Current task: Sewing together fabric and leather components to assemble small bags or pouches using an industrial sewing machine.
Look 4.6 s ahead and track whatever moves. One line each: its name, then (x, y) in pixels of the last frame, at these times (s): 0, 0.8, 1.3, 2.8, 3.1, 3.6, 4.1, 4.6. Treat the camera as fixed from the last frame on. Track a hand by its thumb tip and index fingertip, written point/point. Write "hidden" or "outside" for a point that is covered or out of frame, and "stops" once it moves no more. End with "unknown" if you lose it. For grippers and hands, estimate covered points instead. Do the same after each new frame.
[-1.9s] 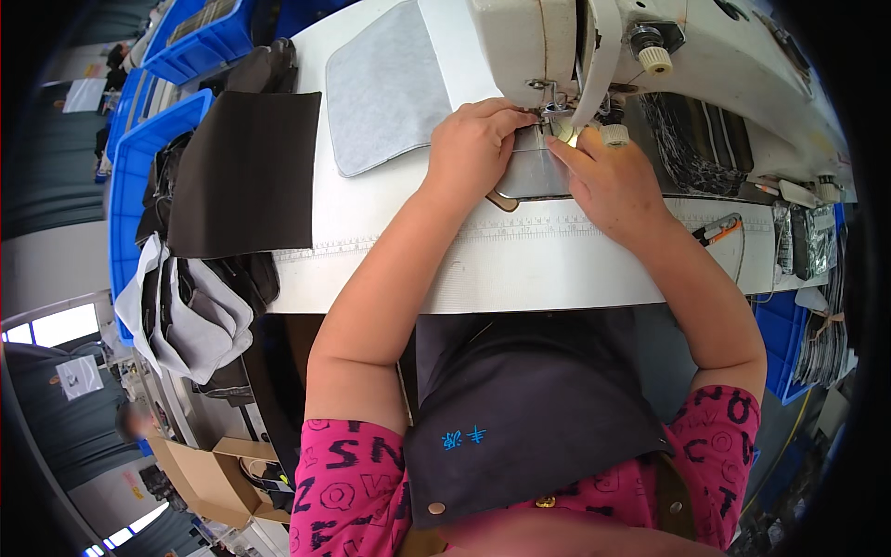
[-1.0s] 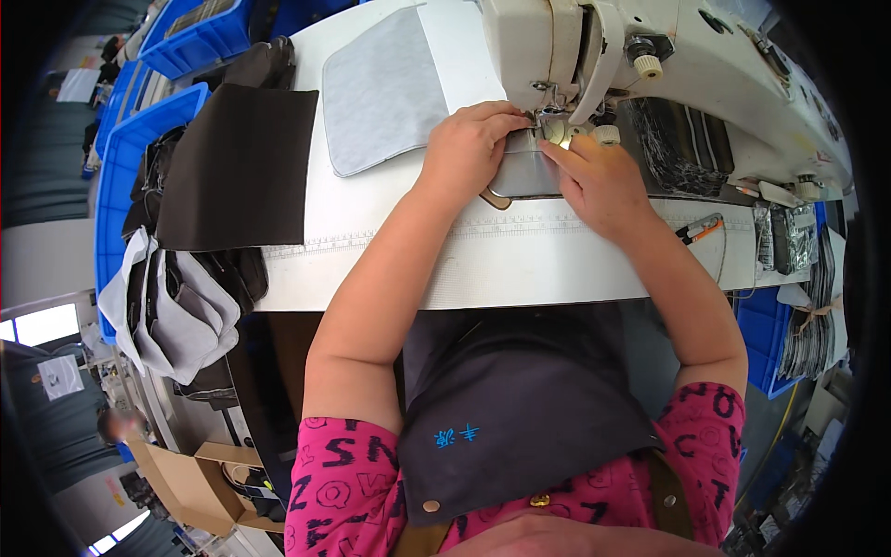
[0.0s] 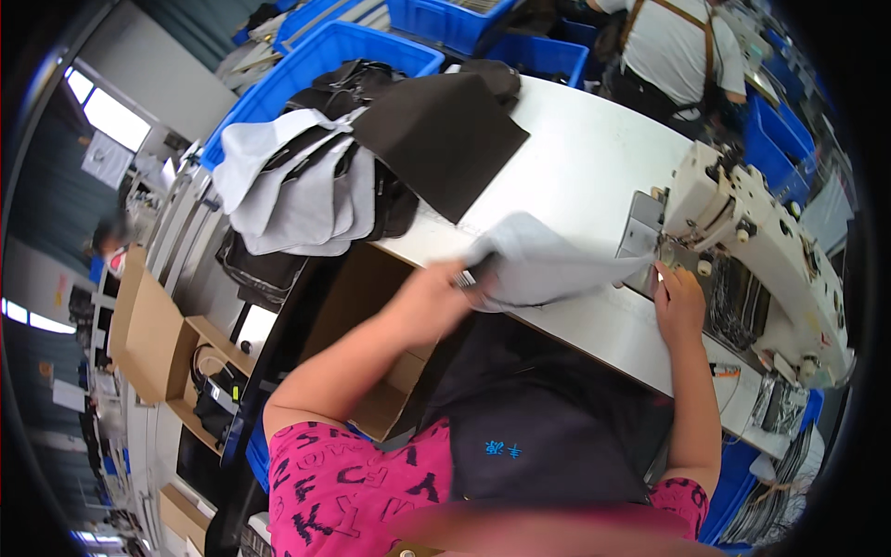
light gray panel with white strip: (536, 265) (276, 141) (256, 151) stops
dark zippered fabric pouch with yellow sticker: hidden hidden (254, 252) (564, 288) (569, 285) (571, 299) stops
left hand: (486, 293)/(491, 270) (244, 166)/(224, 157) (270, 266)/(265, 280) (533, 224)/(530, 201) (546, 255)/(537, 199) (616, 247)/(608, 232) (619, 235)/(616, 226) (493, 221)/(499, 208)
right hand: (662, 283)/(658, 266) (665, 285)/(659, 268) (675, 280)/(670, 261) (642, 303)/(642, 291) (616, 318)/(622, 300) (591, 346)/(613, 313) stops

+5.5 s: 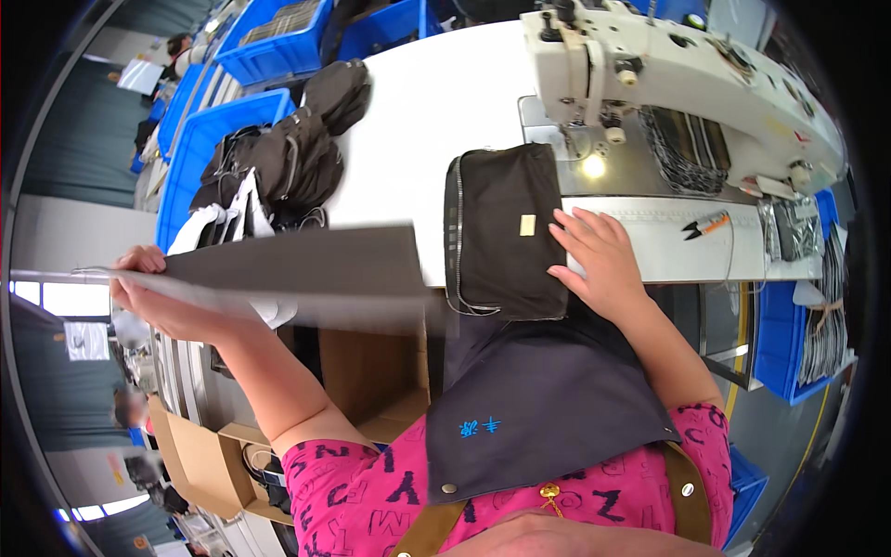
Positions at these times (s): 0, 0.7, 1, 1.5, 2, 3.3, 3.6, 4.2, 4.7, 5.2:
dark brown leather panel with gray and white backing: (299, 276) (482, 272) (493, 252) (496, 250) (497, 247) (500, 235) (500, 234) (503, 231) (505, 230) (503, 195)
dark zippered fabric pouch with yellow sticker: (507, 233) (561, 172) (571, 200) hidden hidden hidden hidden hidden hidden (558, 269)
left hand: (129, 269)/(145, 250) (544, 200)/(537, 201) (535, 169)/(516, 174) (549, 170)/(539, 169) (545, 168)/(535, 168) (553, 152)/(545, 151) (555, 148)/(547, 148) (555, 144)/(549, 143) (557, 187)/(551, 142) (526, 268)/(533, 225)
right hand: (557, 269)/(559, 229) (586, 208)/(578, 190) (575, 224)/(569, 182) (581, 227)/(566, 189) (580, 238)/(562, 187) (585, 214)/(571, 170) (589, 208)/(571, 166) (589, 204)/(572, 164) (587, 213)/(572, 171) (593, 207)/(591, 175)

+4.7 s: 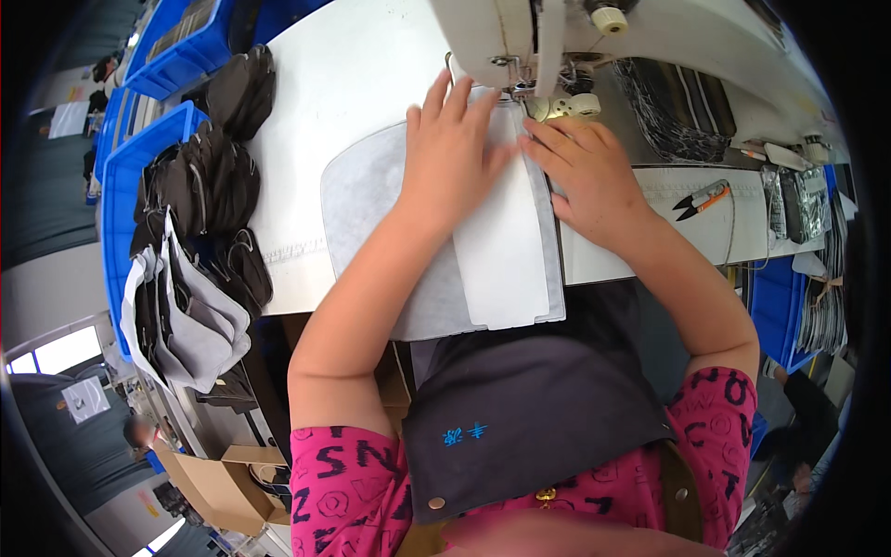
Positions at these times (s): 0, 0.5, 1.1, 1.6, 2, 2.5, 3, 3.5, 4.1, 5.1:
dark brown leather panel with gray and white backing: (448, 230) (431, 208) (444, 216) (449, 219) (442, 223) (494, 204) (494, 204) (494, 204) (494, 204) (454, 218)
dark zippered fabric pouch with yellow sticker: hidden (517, 280) (518, 311) hidden hidden hidden hidden hidden hidden (544, 325)
round cream sewing machine dial: (816, 153) (816, 153) (816, 153) (816, 153) (816, 153) (810, 142) (805, 136) (803, 134) (802, 134) (815, 150)
left hand: (510, 161)/(496, 104) (477, 284)/(480, 227) (484, 298)/(521, 255) (485, 304)/(527, 266) (481, 290)/(518, 259) (647, 257)/(685, 204) (722, 182)/(754, 149) (722, 200)/(749, 152) (720, 196)/(751, 154) (506, 328)/(523, 260)
right hand: (552, 188)/(527, 141) (559, 182)/(552, 143) (542, 300)/(539, 272) (544, 321)/(543, 311) (754, 171)/(768, 159) (808, 162)/(826, 155) (788, 136)/(814, 123) (784, 128)/(815, 121) (785, 126)/(812, 118) (561, 297)/(558, 276)

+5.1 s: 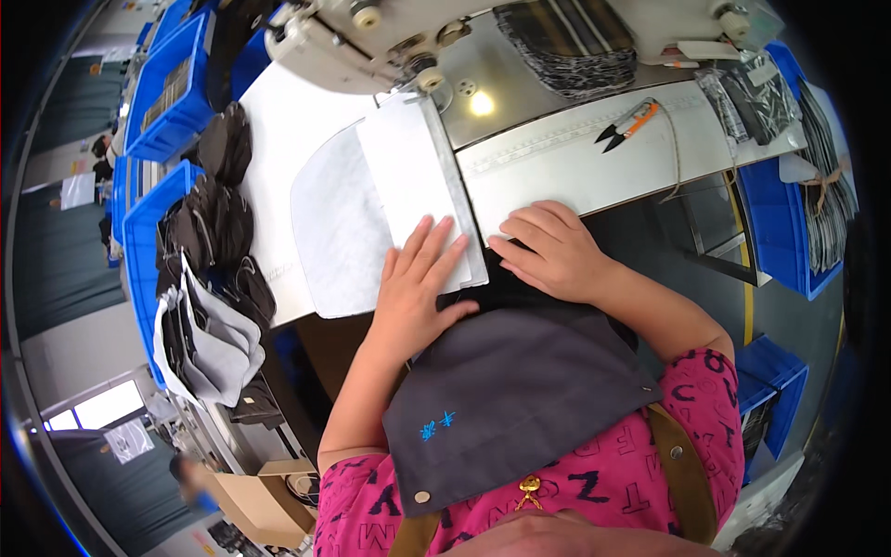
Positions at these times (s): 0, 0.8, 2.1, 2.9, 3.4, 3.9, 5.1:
dark brown leather panel with gray and white backing: (383, 206) (377, 210) (351, 170) (335, 130) (324, 121) stops
dark zippered fabric pouch with yellow sticker: (490, 285) (480, 284) (467, 220) (443, 162) (433, 128) (433, 122) hidden
left hand: (469, 299)/(461, 230) (449, 279)/(472, 230) (447, 217)/(462, 184) (423, 163)/(441, 128) (412, 137)/(414, 117) (419, 149)/(428, 131) (434, 137)/(441, 121)
right hand: (515, 260)/(499, 238) (506, 275)/(501, 265) (496, 233)/(485, 209) (475, 183)/(457, 149) (473, 139)/(454, 123) (478, 141)/(455, 135) (481, 145)/(459, 138)

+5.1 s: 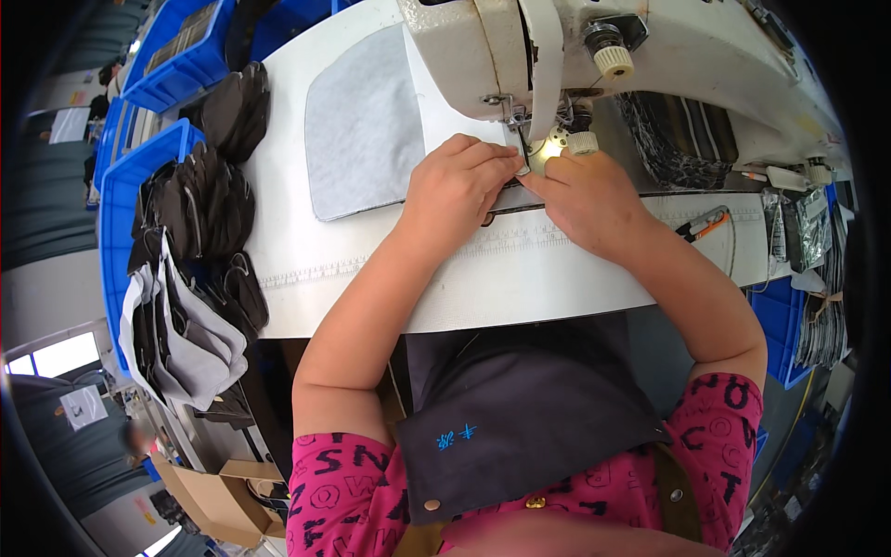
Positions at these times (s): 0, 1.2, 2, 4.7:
dark brown leather panel with gray and white backing: (390, 123) (389, 117) (372, 105) (146, 357)
left hand: (504, 175)/(519, 161) (491, 173)/(512, 160) (480, 139)/(502, 128) (150, 316)/(124, 319)
right hand: (550, 198)/(530, 183) (553, 186)/(532, 169) (549, 171)/(523, 150) (557, 152)/(539, 137)

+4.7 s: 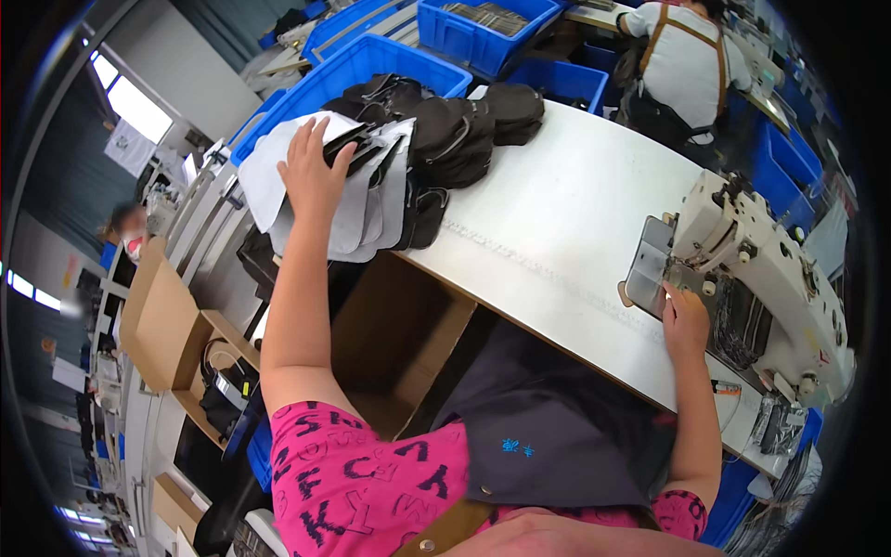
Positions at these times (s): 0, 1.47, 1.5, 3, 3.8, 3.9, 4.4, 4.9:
dark zippered fabric pouch with yellow sticker: (259, 255) (276, 255) (273, 252) (563, 224) (585, 296) (582, 304) (567, 324) (582, 305)
left hand: (351, 148)/(324, 125) (289, 280)/(283, 292) (283, 277)/(277, 288) (514, 221)/(519, 210) (541, 303)/(525, 281) (532, 310)/(512, 294) (504, 319)/(501, 333) (622, 242)/(623, 238)
right hand: (671, 301)/(667, 287) (679, 297)/(674, 281) (679, 297)/(674, 281) (586, 289)/(581, 272) (592, 372)/(593, 359) (588, 366)/(589, 353) (602, 260)/(602, 254) (592, 373)/(602, 364)

